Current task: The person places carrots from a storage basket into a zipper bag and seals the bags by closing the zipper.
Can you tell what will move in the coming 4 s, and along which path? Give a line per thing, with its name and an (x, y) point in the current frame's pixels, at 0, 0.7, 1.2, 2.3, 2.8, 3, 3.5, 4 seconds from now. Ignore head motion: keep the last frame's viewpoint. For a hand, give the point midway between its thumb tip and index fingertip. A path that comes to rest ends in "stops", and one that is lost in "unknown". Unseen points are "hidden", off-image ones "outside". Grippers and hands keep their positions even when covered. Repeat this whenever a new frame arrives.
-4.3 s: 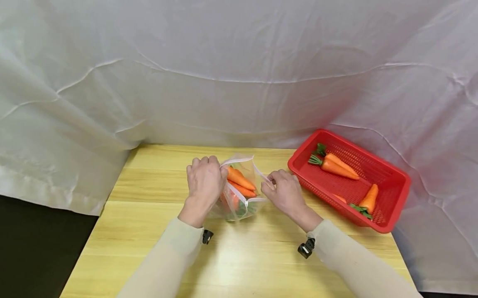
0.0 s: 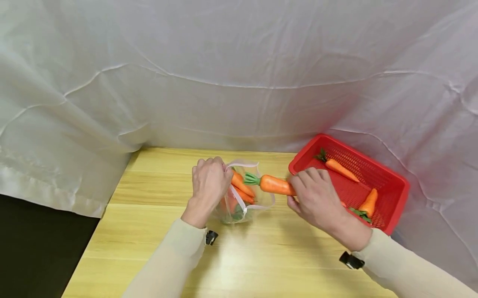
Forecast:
large orange carrot: (279, 186) (241, 182) (241, 191) (247, 193) (246, 195) (248, 193) (248, 191) (247, 194)
right hand: (292, 187) (254, 184) (254, 184) (267, 175) (273, 179) (275, 179) (273, 177) (284, 179)

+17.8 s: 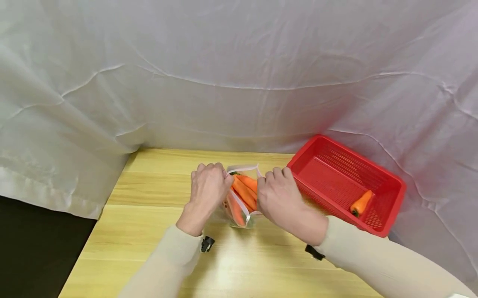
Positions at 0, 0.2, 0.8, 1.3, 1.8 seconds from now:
slender orange carrot: (244, 193) (241, 190) (236, 185) stops
orange carrot with broad leaves: (252, 185) (246, 180) (236, 176) stops
right hand: (267, 192) (259, 189) (249, 179) (245, 184) (247, 185)

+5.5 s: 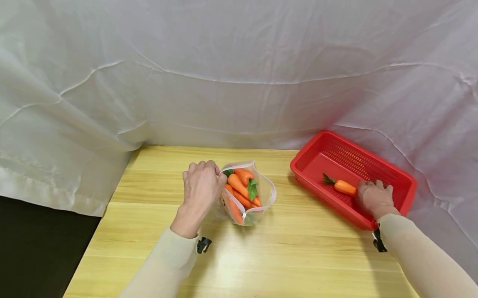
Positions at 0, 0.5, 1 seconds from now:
short orange carrot: (347, 189) (347, 174) (340, 160)
right hand: (363, 191) (361, 181) (356, 171)

